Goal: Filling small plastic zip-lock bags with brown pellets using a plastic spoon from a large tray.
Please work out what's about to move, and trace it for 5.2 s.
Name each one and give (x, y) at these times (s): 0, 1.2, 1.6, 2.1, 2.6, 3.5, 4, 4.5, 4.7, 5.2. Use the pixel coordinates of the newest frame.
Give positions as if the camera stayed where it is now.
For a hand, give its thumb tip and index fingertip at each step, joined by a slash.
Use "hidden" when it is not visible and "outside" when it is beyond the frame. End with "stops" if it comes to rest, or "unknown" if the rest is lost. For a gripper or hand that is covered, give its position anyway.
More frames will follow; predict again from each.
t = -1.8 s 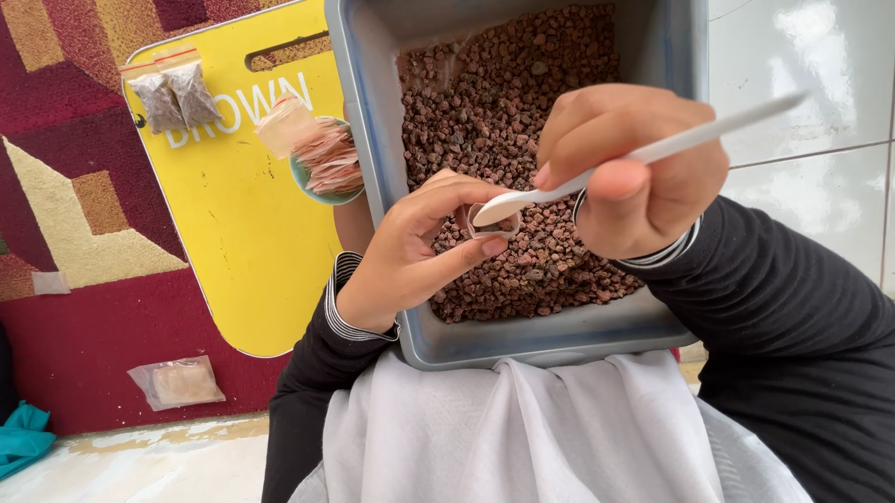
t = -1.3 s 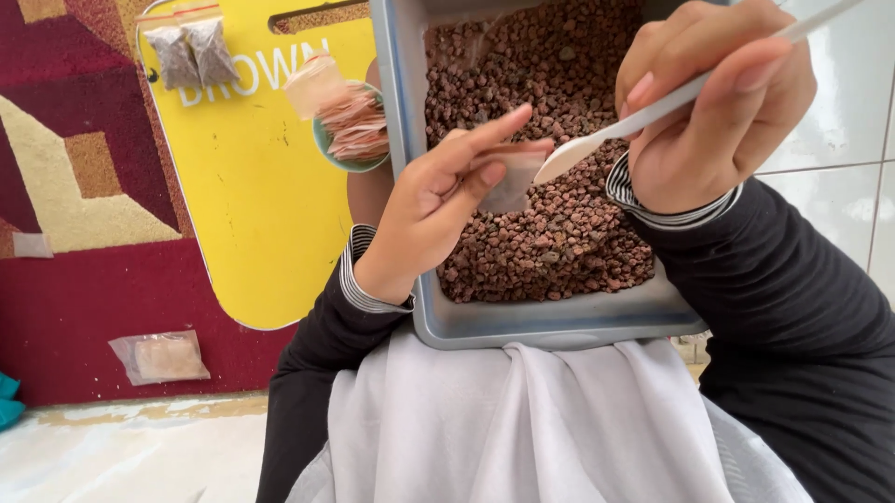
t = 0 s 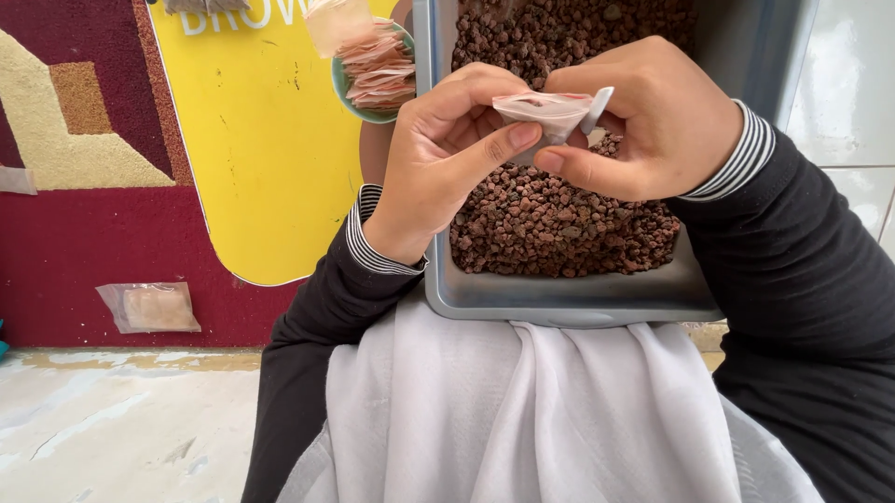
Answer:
white plastic spoon: (593, 115) (635, 102) (648, 81) (659, 106) (633, 113) (624, 137) (587, 140) (560, 160) (571, 159) (582, 153)
small zip-lock bag: (540, 123) (531, 112) (531, 116) (533, 121) (543, 131) (544, 152) (539, 166) (527, 174) (521, 165) (515, 155)
left hand: (533, 140)/(532, 110) (525, 127)/(547, 89) (523, 120)/(548, 105) (502, 112)/(510, 94) (523, 127)/(526, 108) (529, 154)/(524, 143) (522, 169)/(505, 169) (525, 165)/(510, 164) (513, 154)/(496, 161) (495, 138)/(484, 141)
right hand: (550, 164)/(566, 148) (575, 131)/(541, 89) (565, 114)/(582, 85) (580, 131)/(593, 116) (564, 143)/(577, 123) (547, 156)/(557, 140) (541, 171)/(557, 159) (558, 183)/(565, 177) (558, 183)/(574, 180) (563, 179)/(574, 179)

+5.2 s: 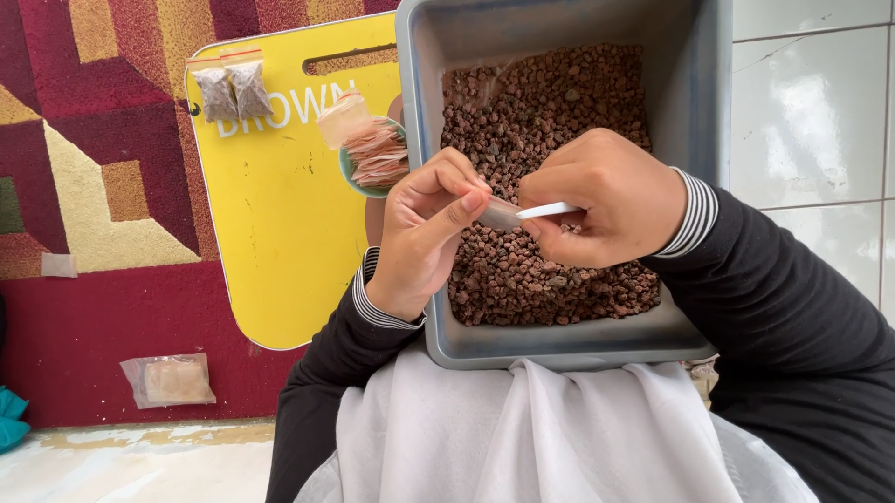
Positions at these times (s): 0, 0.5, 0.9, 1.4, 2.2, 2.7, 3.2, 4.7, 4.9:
white plastic spoon: (555, 210) (612, 195) (574, 195) (565, 187) (580, 199) (548, 292) (377, 289) (265, 81) (267, 82)
small zip-lock bag: (499, 214) (523, 203) (532, 234) (536, 213) (541, 212) (458, 274) (258, 251) (203, 105) (209, 107)
left hand: (481, 201)/(473, 204) (529, 243)/(546, 210) (548, 264)/(544, 243) (543, 243)/(514, 261) (536, 241)/(552, 210) (486, 282)/(491, 264) (326, 275)/(322, 245) (209, 138)/(191, 124) (212, 141)/(194, 125)
right hand: (541, 231)/(551, 231) (569, 211)/(578, 215) (527, 215)/(545, 218) (536, 197)/(545, 196) (522, 226)/(534, 205) (499, 275)/(498, 244) (344, 230)/(341, 220) (260, 90)/(277, 79) (266, 91)/(286, 83)

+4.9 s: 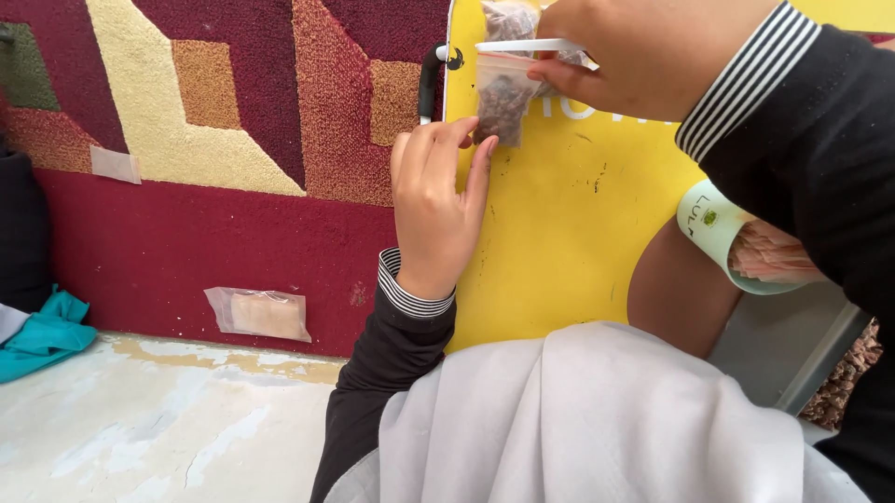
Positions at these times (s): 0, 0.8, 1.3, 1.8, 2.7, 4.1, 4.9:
white plastic spoon: (548, 46) (687, 91) (791, 125) outside outside outside outside
small zip-lock bag: (505, 98) (487, 129) stops
small zip-lock bag: (798, 195) (798, 195) (757, 213) outside outside outside outside
left hand: (489, 147)/(476, 124) (577, 218)/(571, 193) (666, 303)/(663, 275) (827, 400)/(879, 366) outside outside outside

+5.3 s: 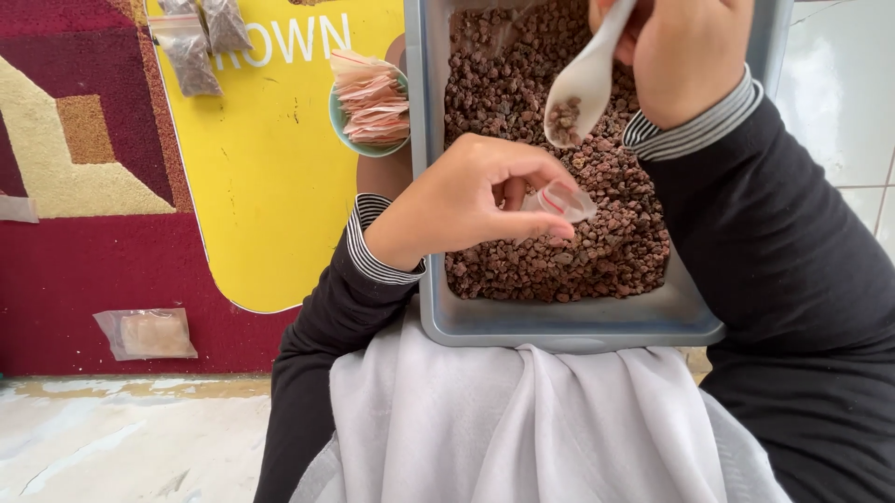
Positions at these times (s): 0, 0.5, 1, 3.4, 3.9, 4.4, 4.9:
white plastic spoon: (571, 83) (657, 89) (562, 72) (648, 97) (562, 61) (519, 39) (520, 41)
small zip-lock bag: (559, 207) (560, 172) (546, 137) (565, 182) (551, 145) (555, 152) (555, 156)
left hand: (565, 238)/(573, 206) (570, 204)/(567, 163) (549, 142)/(570, 105) (567, 216)/(572, 163) (555, 173)/(572, 120) (563, 183)/(578, 124) (566, 190)/(582, 131)

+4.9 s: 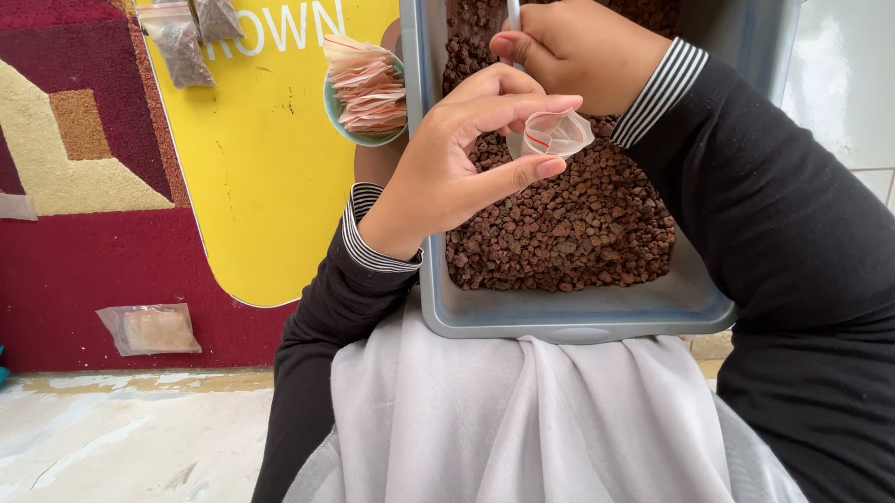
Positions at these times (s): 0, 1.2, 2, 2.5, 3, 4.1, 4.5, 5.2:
white plastic spoon: (513, 18) (542, 51) (657, 62) (540, 53) (493, 26) (545, 54) (578, 62) (663, 86)
small zip-lock bag: (551, 137) (565, 200) (557, 174) (536, 133) (549, 142) (562, 222) (561, 205) (555, 182)
left hand: (563, 172)/(578, 110) (564, 232)/(583, 179) (562, 205)/(565, 153) (553, 161)/(544, 120) (560, 177)/(559, 126) (555, 256)/(577, 212) (560, 239)/(576, 189) (560, 213)/(566, 159)
right hand: (502, 42)/(515, 59) outside/(535, 37) outside/(643, 18) (519, 8)/(524, 29) (498, 83)/(511, 79) outside/(536, 35) unknown

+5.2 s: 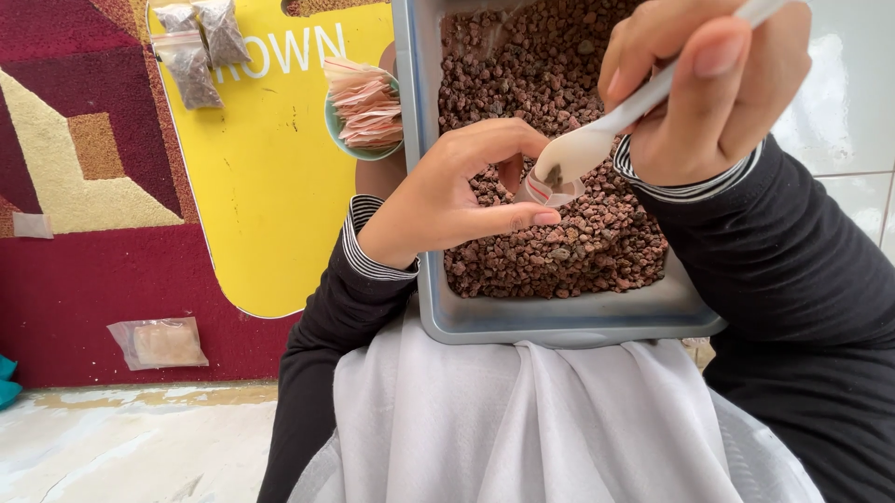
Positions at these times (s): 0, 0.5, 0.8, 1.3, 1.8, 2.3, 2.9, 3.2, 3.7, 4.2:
white plastic spoon: (646, 98) (546, 59) (515, 66) (507, 76) (510, 56) (507, 65) (506, 65) (524, 99) (565, 93) (629, 83)
small zip-lock bag: (550, 190) (538, 148) (528, 131) (531, 140) (542, 149) (543, 157) (542, 163) (551, 185) (554, 231) (552, 198)
left hand: (555, 220)/(560, 168) (542, 175)/(560, 123) (534, 154)/(558, 99) (540, 164)/(558, 112) (546, 180)/(562, 127) (550, 188)/(562, 136) (549, 194)/(555, 145) (557, 216)/(560, 176) (552, 261)/(568, 220) (556, 227)/(549, 181)
right hand: (726, 33)/(631, 61) (552, 8)/(535, 40) (513, 46)/(507, 60) (503, 50)/(501, 68) (498, 69)/(523, 103) (497, 92)/(521, 119) (491, 91)/(514, 131) (505, 53)/(520, 105) unknown

